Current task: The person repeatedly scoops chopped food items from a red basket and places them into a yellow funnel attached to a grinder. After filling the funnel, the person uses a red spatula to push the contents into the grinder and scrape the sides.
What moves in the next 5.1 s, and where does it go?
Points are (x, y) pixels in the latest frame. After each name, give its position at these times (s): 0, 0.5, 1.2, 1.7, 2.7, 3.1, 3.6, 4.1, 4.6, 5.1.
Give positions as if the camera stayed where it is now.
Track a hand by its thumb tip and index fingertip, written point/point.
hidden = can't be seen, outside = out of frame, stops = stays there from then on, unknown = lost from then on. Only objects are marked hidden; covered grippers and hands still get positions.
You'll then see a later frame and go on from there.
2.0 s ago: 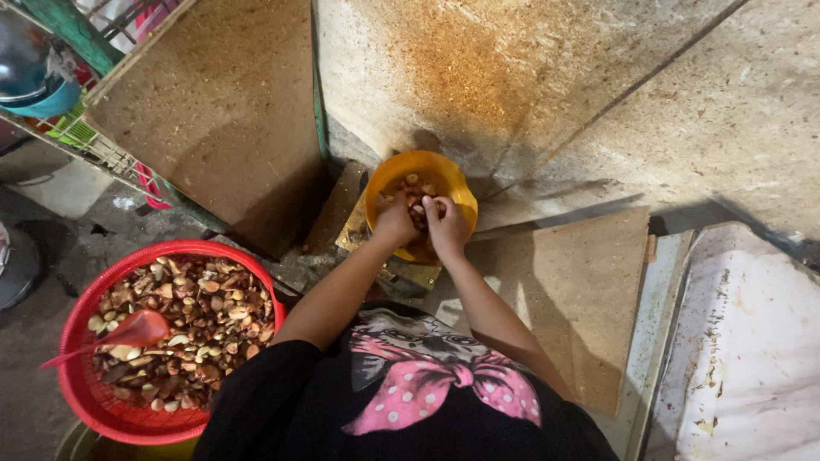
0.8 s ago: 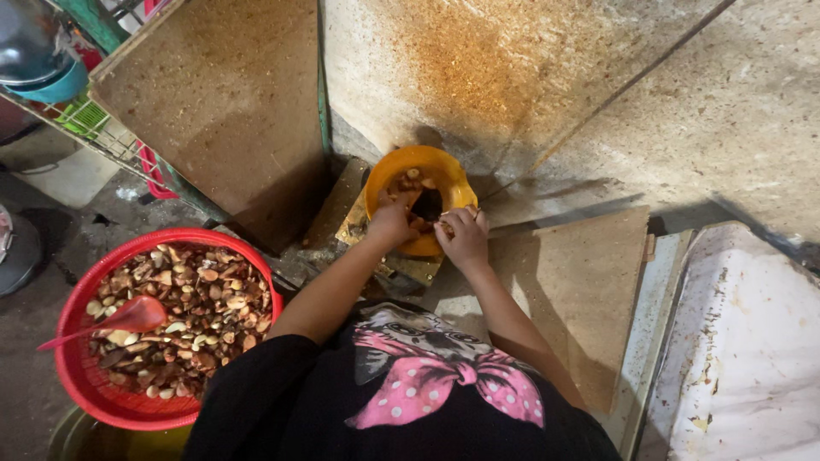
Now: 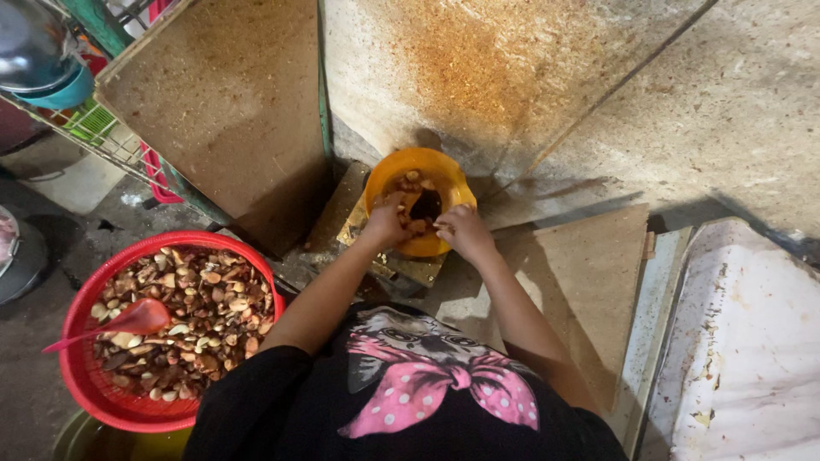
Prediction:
left hand: (416, 233)/(402, 192) (422, 228)/(404, 194) (403, 229)/(393, 185) (410, 227)/(392, 190) (409, 229)/(397, 184) (409, 224)/(393, 187) (402, 217)/(396, 195) (407, 227)/(399, 198) (408, 211)/(401, 200) (402, 222)/(403, 202)
right hand: (439, 235)/(440, 222) (437, 237)/(435, 221) (445, 228)/(437, 221) (431, 234)/(427, 213) (413, 234)/(433, 201) (421, 232)/(437, 200) (428, 226)/(440, 202) (424, 234)/(440, 207) (438, 231)/(441, 210) (439, 229)/(445, 207)

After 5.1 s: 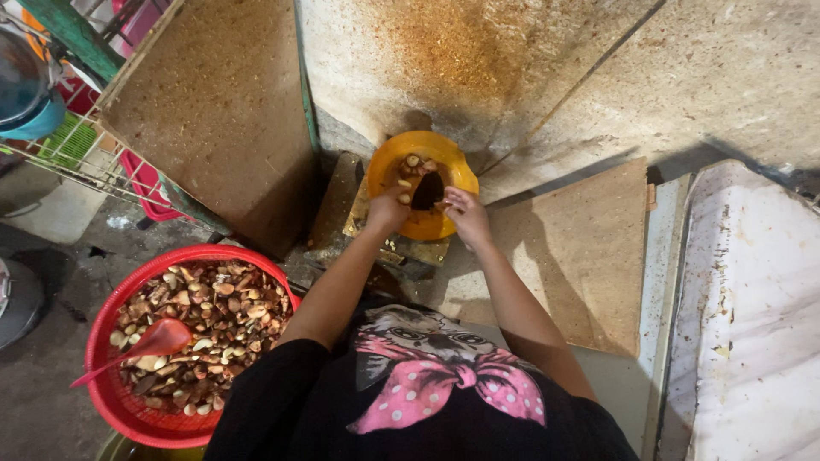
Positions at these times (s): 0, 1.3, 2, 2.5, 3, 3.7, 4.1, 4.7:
left hand: (407, 210)/(405, 190) (417, 213)/(413, 180) (412, 234)/(411, 216) (409, 235)/(413, 226) (374, 266)/(375, 237) (238, 353)/(229, 354) (242, 362)/(196, 340) (247, 356)/(188, 318)
right hand: (446, 211)/(448, 190) (441, 224)/(430, 208) (401, 182)/(399, 164) (429, 194)/(433, 182) (468, 195)/(467, 189) (357, 260)/(361, 250) (255, 314)/(265, 267) (206, 337)/(233, 309)

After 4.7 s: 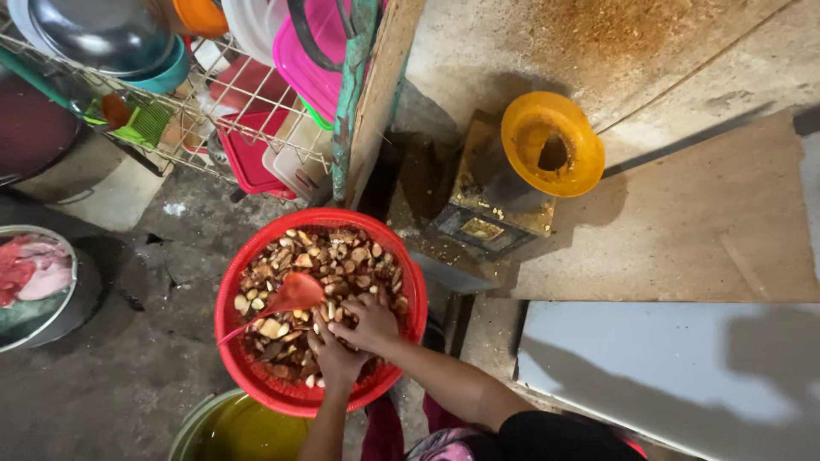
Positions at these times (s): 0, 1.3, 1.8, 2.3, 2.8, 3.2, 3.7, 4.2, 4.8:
handful of chopped brown food pieces: (337, 320) (470, 211) (541, 152) (523, 158) (530, 156) stops
left hand: (372, 348)/(310, 313) (483, 253)/(452, 176) (558, 184)/(525, 119) (546, 184)/(503, 131) (545, 185)/(508, 130) (541, 188)/(502, 130) (534, 187)/(503, 134) (536, 199)/(508, 138) (533, 193)/(507, 145)
right hand: (332, 330)/(345, 301) (465, 193)/(461, 203) (545, 124)/(536, 137) (525, 131)/(519, 138) (541, 126)/(531, 131) (549, 132)/(536, 137) (566, 135)/(558, 136) (541, 165)/(534, 152) (543, 187)/(545, 166)

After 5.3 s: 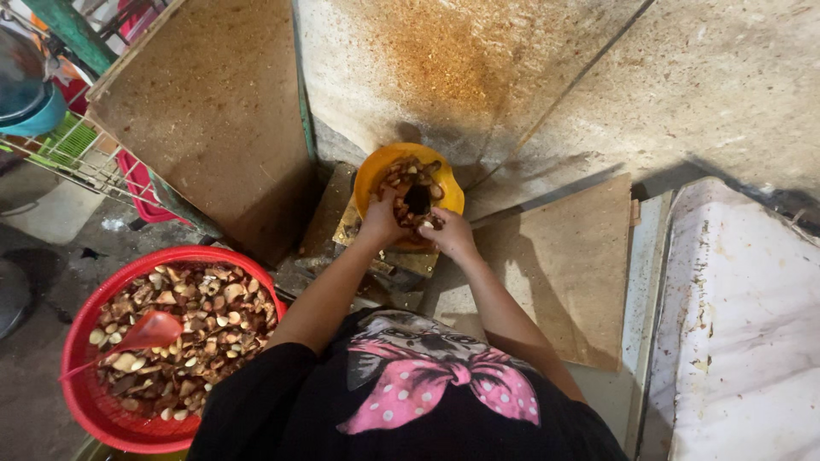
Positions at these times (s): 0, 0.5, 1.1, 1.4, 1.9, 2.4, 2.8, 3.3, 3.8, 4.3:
left hand: (415, 229)/(394, 188) (416, 228)/(396, 188) (412, 209)/(394, 184) (412, 223)/(400, 186) (406, 225)/(398, 187) (408, 225)/(381, 183) (406, 219)/(391, 190) (408, 222)/(391, 208) (411, 229)/(393, 208) (399, 216)/(402, 207)
right hand: (420, 230)/(434, 208) (420, 231)/(434, 208) (425, 234)/(437, 200) (427, 232)/(437, 201) (422, 230)/(437, 202) (427, 232)/(448, 195) (428, 225)/(443, 201) (429, 227)/(434, 210) (424, 229)/(428, 209) (426, 226)/(425, 208)

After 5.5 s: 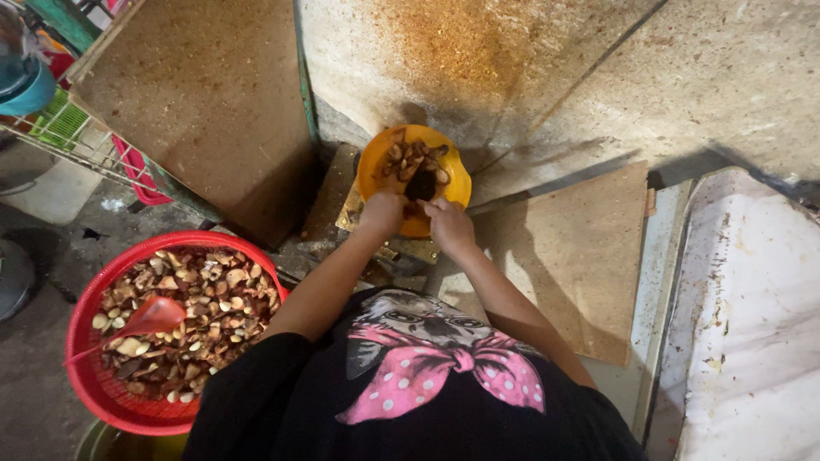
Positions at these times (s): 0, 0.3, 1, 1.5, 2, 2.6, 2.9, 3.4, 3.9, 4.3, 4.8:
handful of chopped brown food pieces: (413, 165) (414, 162) (406, 152) (397, 166) (398, 182) (398, 196) (403, 198) (408, 202) (410, 205) (409, 199) hidden
left hand: (401, 210)/(401, 207) (382, 188)/(381, 179) (403, 228)/(399, 208) (409, 231)/(405, 213) (408, 237)/(400, 213) (409, 237)/(398, 215) (410, 236)/(392, 199) (411, 233)/(401, 203) (413, 237)/(396, 194) (411, 236)/(406, 211) (418, 237)/(417, 202)
right hand: (435, 217)/(422, 204) (418, 212)/(429, 207) (387, 163)/(412, 128) (387, 183)/(394, 154) (395, 197)/(394, 169) (399, 202)/(384, 181) (407, 201)/(393, 186) (423, 218)/(414, 209) (429, 224)/(420, 217) (433, 211)/(424, 199) (445, 186)/(441, 163)

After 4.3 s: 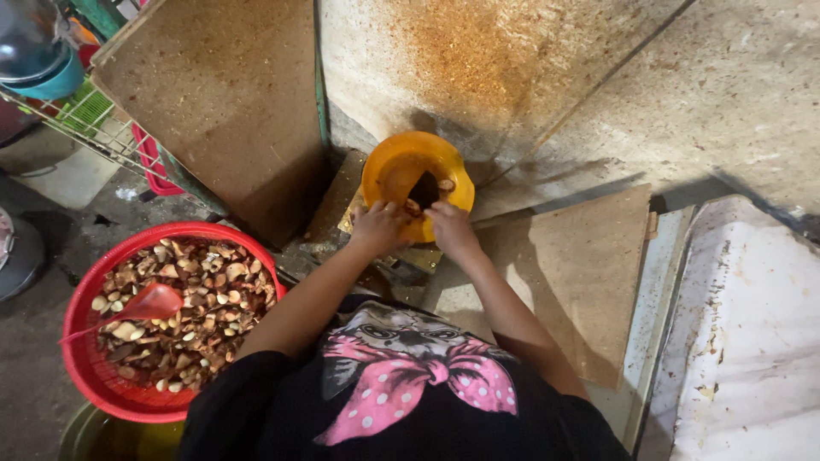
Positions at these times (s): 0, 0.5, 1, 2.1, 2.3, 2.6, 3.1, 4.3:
handful of chopped brown food pieces: hidden hidden hidden (225, 326) (229, 333) (228, 323) (196, 317) (380, 166)
left hand: (411, 244)/(408, 219) (418, 245)/(420, 211) (286, 264)/(260, 241) (240, 357)/(201, 308) (242, 359)/(209, 307) (243, 359)/(209, 309) (214, 338)/(194, 300) (396, 195)/(382, 145)
right hand: (435, 221)/(427, 209) (449, 198)/(446, 175) (466, 194)/(471, 178) (243, 353)/(233, 287) (248, 355)/(240, 285) (239, 344)/(241, 290) (176, 309)/(205, 298) (374, 146)/(385, 149)

